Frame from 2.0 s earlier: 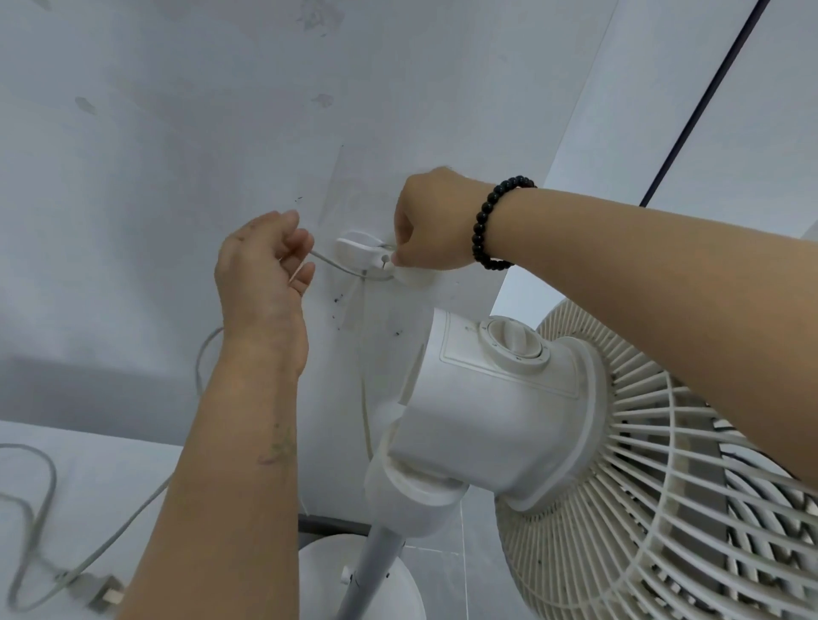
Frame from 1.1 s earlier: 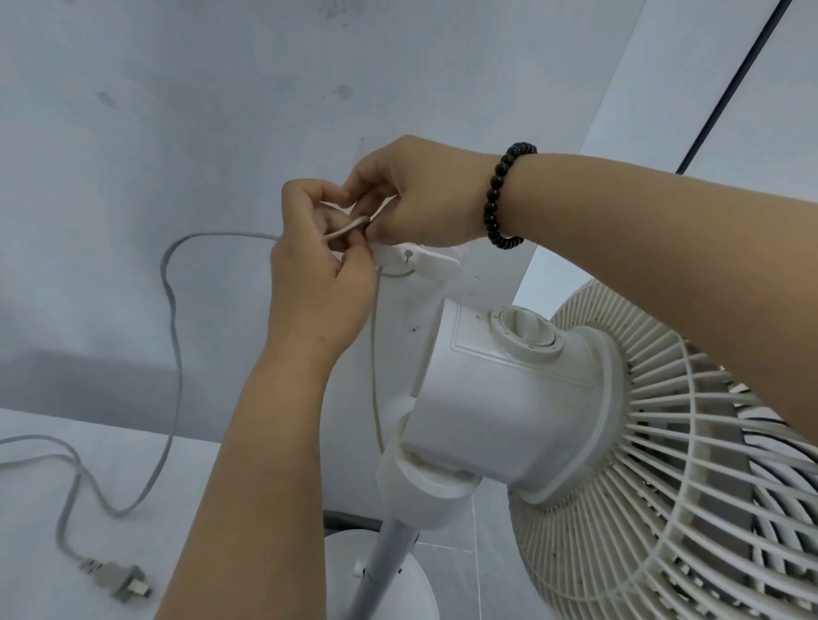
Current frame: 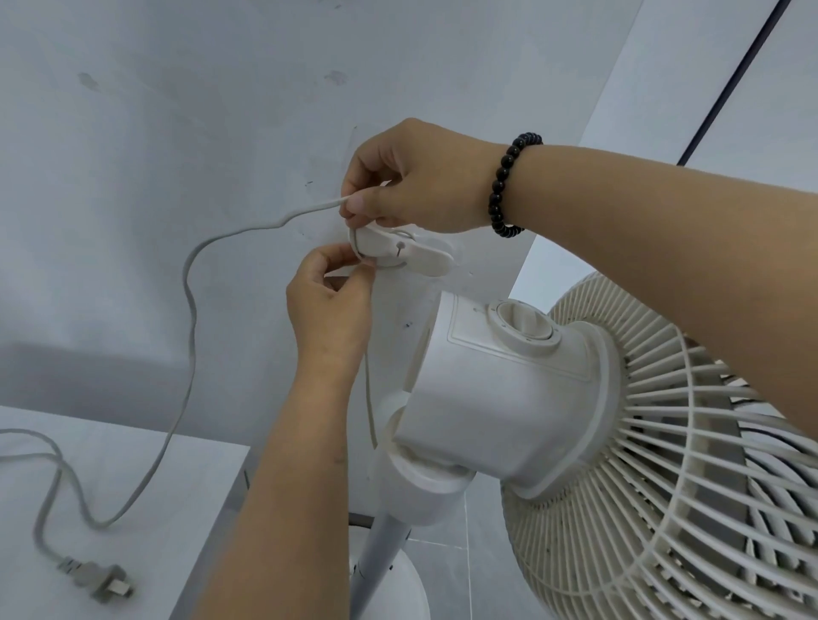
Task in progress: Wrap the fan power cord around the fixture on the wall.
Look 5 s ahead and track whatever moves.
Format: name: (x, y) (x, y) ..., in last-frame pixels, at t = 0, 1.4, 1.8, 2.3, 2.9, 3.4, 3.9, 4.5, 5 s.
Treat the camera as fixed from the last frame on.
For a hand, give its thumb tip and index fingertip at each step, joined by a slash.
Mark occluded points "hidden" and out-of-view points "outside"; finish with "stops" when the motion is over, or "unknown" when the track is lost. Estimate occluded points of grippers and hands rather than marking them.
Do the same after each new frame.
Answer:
grey-white fan power cord with plug: (194, 253) (219, 257) (236, 247) (270, 223) (350, 208) (355, 212) (363, 219) (416, 231) (403, 238)
left hand: (368, 253)/(360, 244) (361, 254)/(364, 236) (376, 240)/(358, 225) (369, 242)/(351, 236) (369, 243)/(368, 252) (368, 241)/(375, 253) (371, 238)/(377, 254) (376, 240)/(385, 261) (373, 236)/(388, 260)
right hand: (349, 200)/(351, 211) (358, 194)/(357, 205) (370, 195)/(376, 205) (403, 179)/(423, 212) (478, 228)/(501, 259) (425, 233)/(473, 241) (465, 221)/(485, 248) (463, 268)/(497, 285) (420, 328)/(471, 312)

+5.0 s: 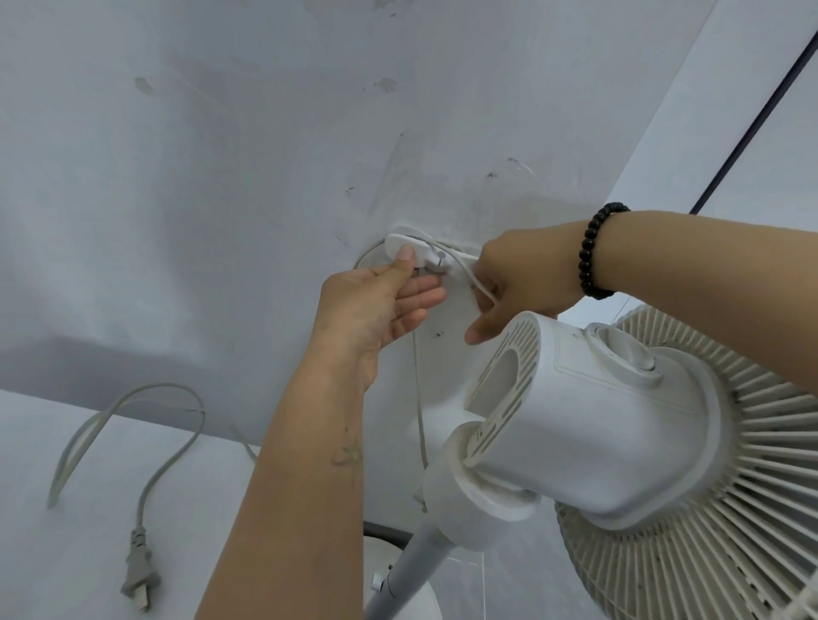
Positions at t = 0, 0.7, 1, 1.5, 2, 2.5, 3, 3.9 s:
grey-white fan power cord with plug: (441, 247) (370, 229) (298, 238) (288, 251) (269, 265) (272, 249) (268, 232) (326, 294)
left hand: (413, 244)/(426, 269) (445, 313)/(428, 300) (370, 273)/(377, 275) (359, 256)/(368, 268) (398, 271)/(382, 261) (378, 250)/(368, 256) (386, 233)/(379, 234) (431, 233)/(430, 226)
right hand: (456, 339)/(507, 325) (459, 309)/(481, 310) (435, 276)/(482, 298) (433, 278)/(496, 288) (430, 269)/(491, 286) (432, 271)/(488, 296) (434, 273)/(491, 299) (437, 224)/(452, 227)

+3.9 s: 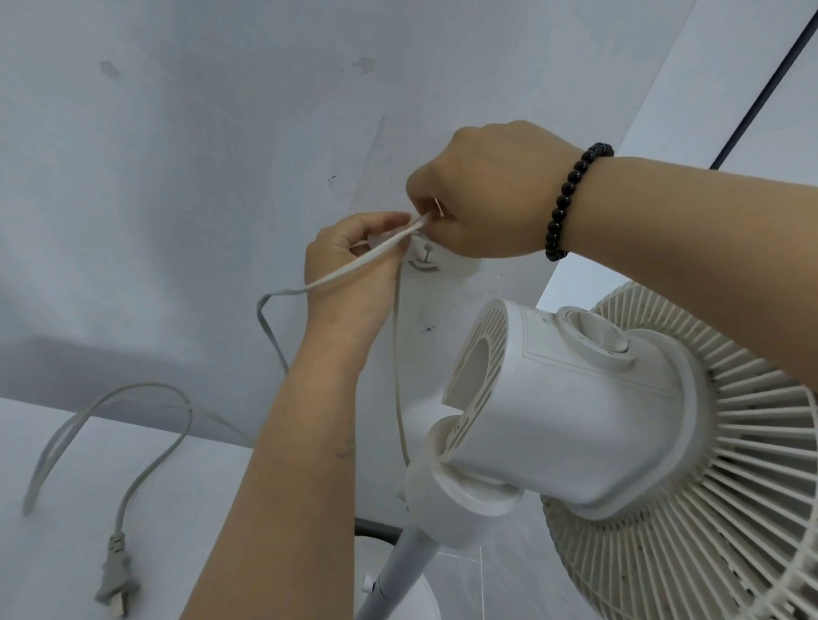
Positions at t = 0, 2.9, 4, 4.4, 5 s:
grey-white fan power cord with plug: (307, 286) (424, 219) (444, 272) (406, 275) (381, 274)
left hand: (416, 222)/(415, 214) (398, 232)/(456, 273) (468, 291)/(473, 275) (469, 301)/(453, 269) (430, 288)/(433, 276)
right hand: (422, 211)/(438, 214) (493, 262)/(504, 256) (499, 326)/(483, 322) (459, 290)/(480, 289) (440, 283)/(482, 286)

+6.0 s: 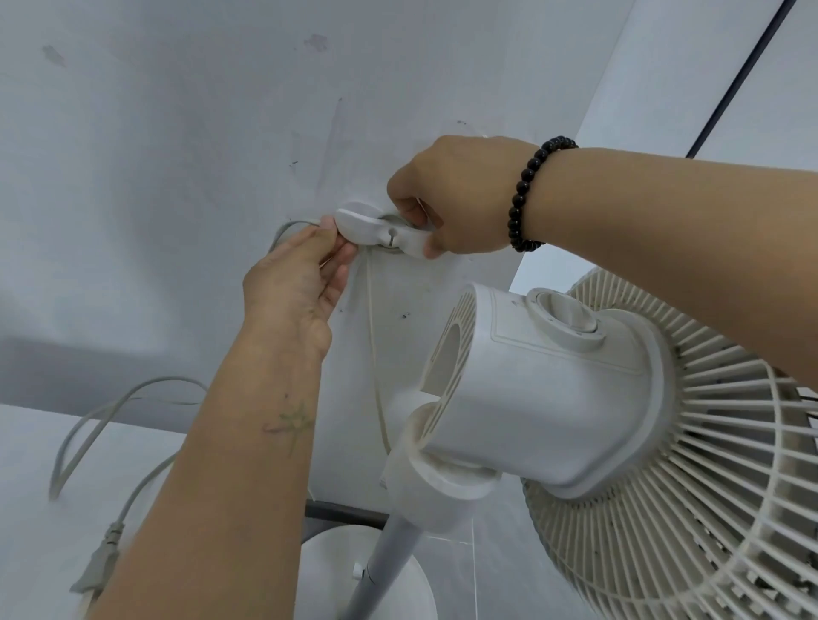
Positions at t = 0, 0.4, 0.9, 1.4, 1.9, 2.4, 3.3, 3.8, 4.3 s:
grey-white fan power cord with plug: (294, 224) (303, 195) (304, 146) (353, 141) (405, 169) (397, 162) (352, 137) (354, 137) (380, 157)
left hand: (335, 219)/(330, 220) (336, 201)/(348, 219) (350, 212)/(379, 203) (355, 212)/(378, 211) (353, 213)/(364, 222) (382, 220)/(385, 210) (375, 222)/(381, 212) stops
right hand: (405, 236)/(423, 222) (421, 243)/(428, 227) (381, 214)/(405, 200) (388, 192)/(427, 200) (445, 214)/(471, 235) (432, 206)/(477, 222) (395, 196)/(421, 199) (398, 188)/(419, 191) (427, 201)/(452, 219)

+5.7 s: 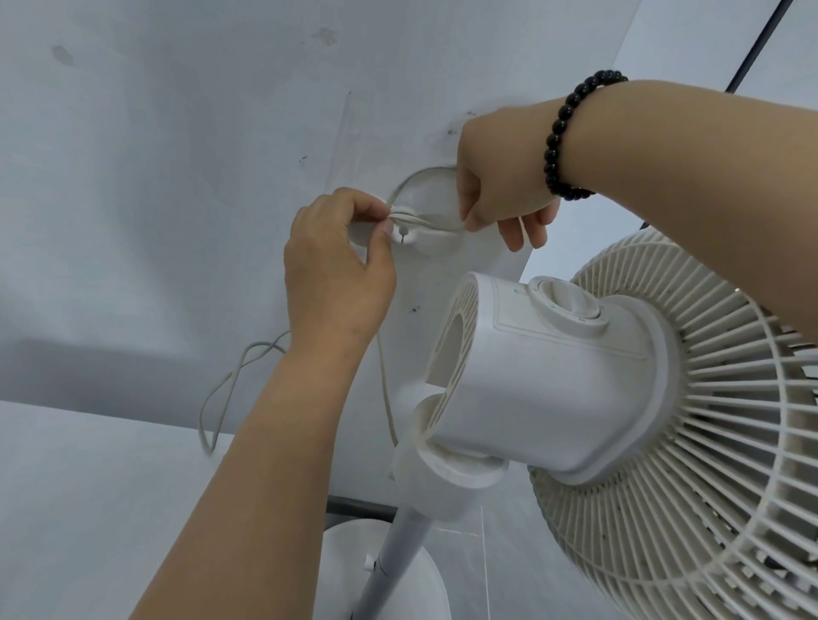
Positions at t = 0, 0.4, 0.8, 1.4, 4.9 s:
left hand: (383, 220)/(387, 214) (372, 235)/(406, 220) (393, 253)/(437, 223) (430, 259)/(448, 235) (391, 313)/(385, 290)
right hand: (462, 223)/(479, 226) (462, 235)/(484, 233) (463, 230)/(491, 248) (468, 245)/(472, 248) unknown

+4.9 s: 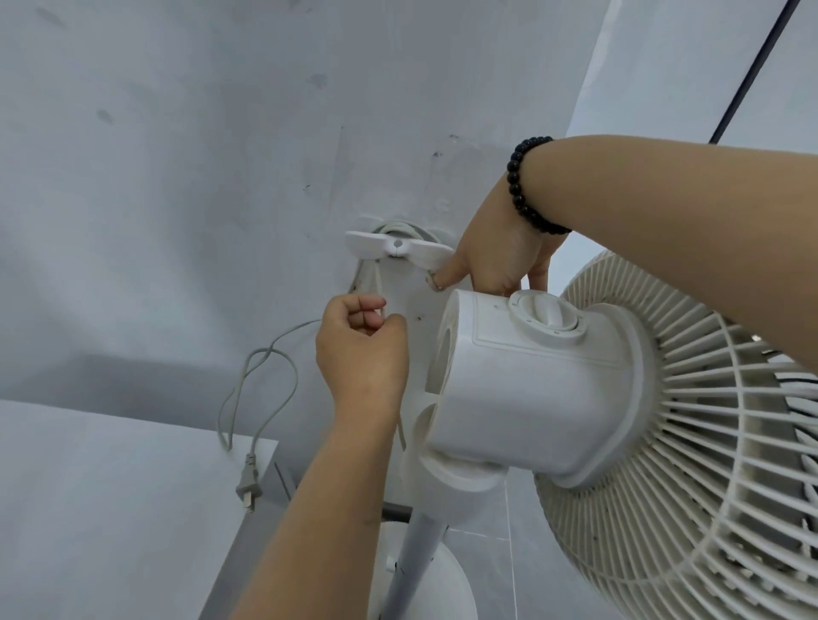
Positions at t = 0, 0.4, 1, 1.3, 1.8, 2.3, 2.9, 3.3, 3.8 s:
grey-white fan power cord with plug: hidden (411, 228) (363, 286) (401, 257) (358, 267) (344, 258) (399, 312) (395, 306) (382, 219)
left hand: (392, 322)/(383, 301) (411, 301)/(414, 264) (439, 325)/(436, 261) (426, 281)/(424, 275) (379, 278)/(381, 280) (371, 262)/(371, 270) (343, 254)/(353, 263) (352, 225)/(359, 225) (372, 231)/(383, 200)

